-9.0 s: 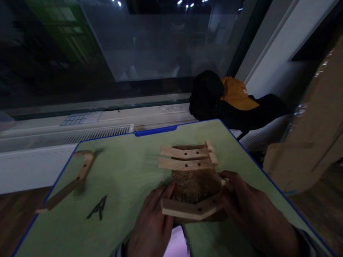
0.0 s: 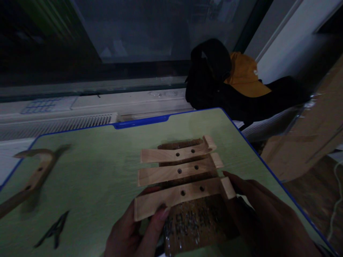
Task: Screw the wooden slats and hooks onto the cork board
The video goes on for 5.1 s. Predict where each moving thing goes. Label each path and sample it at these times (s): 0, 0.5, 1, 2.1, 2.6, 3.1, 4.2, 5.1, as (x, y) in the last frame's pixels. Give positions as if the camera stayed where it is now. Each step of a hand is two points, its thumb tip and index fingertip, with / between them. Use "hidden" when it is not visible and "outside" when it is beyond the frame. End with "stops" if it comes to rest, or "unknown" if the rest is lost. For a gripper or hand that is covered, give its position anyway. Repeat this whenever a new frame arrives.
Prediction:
wooden hook with two holes: (184, 193) (184, 194) (184, 193) (183, 196) (183, 196) (183, 196) (183, 196) (200, 193)
right hand: (230, 196)/(222, 177) (232, 197)/(222, 178) (229, 197)/(220, 176) (289, 207)/(286, 194) outside outside outside (235, 207)/(221, 198)

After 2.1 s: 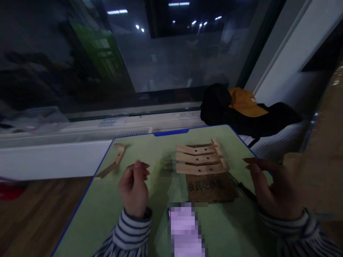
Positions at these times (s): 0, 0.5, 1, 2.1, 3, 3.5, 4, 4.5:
wooden hook with two holes: (200, 171) (200, 171) (200, 171) (200, 171) (210, 169) stops
left hand: (139, 163)/(146, 169) (121, 191)/(123, 192) (137, 180)/(133, 178) (205, 208)/(209, 212) (203, 175)/(204, 176) (206, 174)/(204, 175) stops
right hand: (253, 168)/(251, 161) (197, 198)/(191, 190) (193, 212)/(185, 205) (234, 217)/(221, 205) (227, 168)/(220, 167) (219, 167)/(218, 169) (218, 170)/(215, 169) (217, 169)/(212, 168)

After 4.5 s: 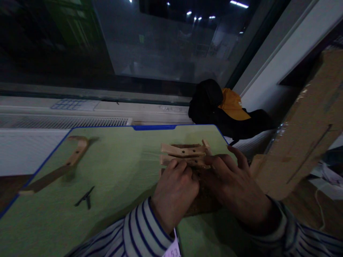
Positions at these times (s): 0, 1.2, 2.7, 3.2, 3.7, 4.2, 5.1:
right hand: (206, 175)/(200, 174) (206, 173)/(199, 172) (202, 173)/(197, 170) (203, 173)/(197, 171) (201, 169)/(199, 173) (198, 170)/(191, 169) (199, 171)/(191, 171)

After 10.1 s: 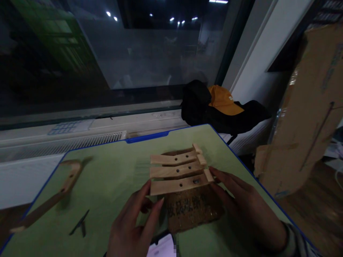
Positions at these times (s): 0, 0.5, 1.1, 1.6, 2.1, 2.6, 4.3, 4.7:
wooden hook with two holes: (181, 186) (182, 185) (182, 185) (182, 185) (182, 185) (194, 183) stops
left hand: (156, 202)/(152, 183) (152, 202)/(153, 186) (154, 200)/(151, 185) (146, 200)/(142, 187) (172, 213)/(175, 206) (194, 199)/(194, 184) (192, 198)/(192, 183) (191, 197)/(191, 184)
right hand: (216, 187)/(208, 170) (216, 186)/(208, 170) (215, 187)/(208, 169) (250, 190)/(246, 177) (275, 227)/(264, 202) (254, 218)/(249, 200) unknown

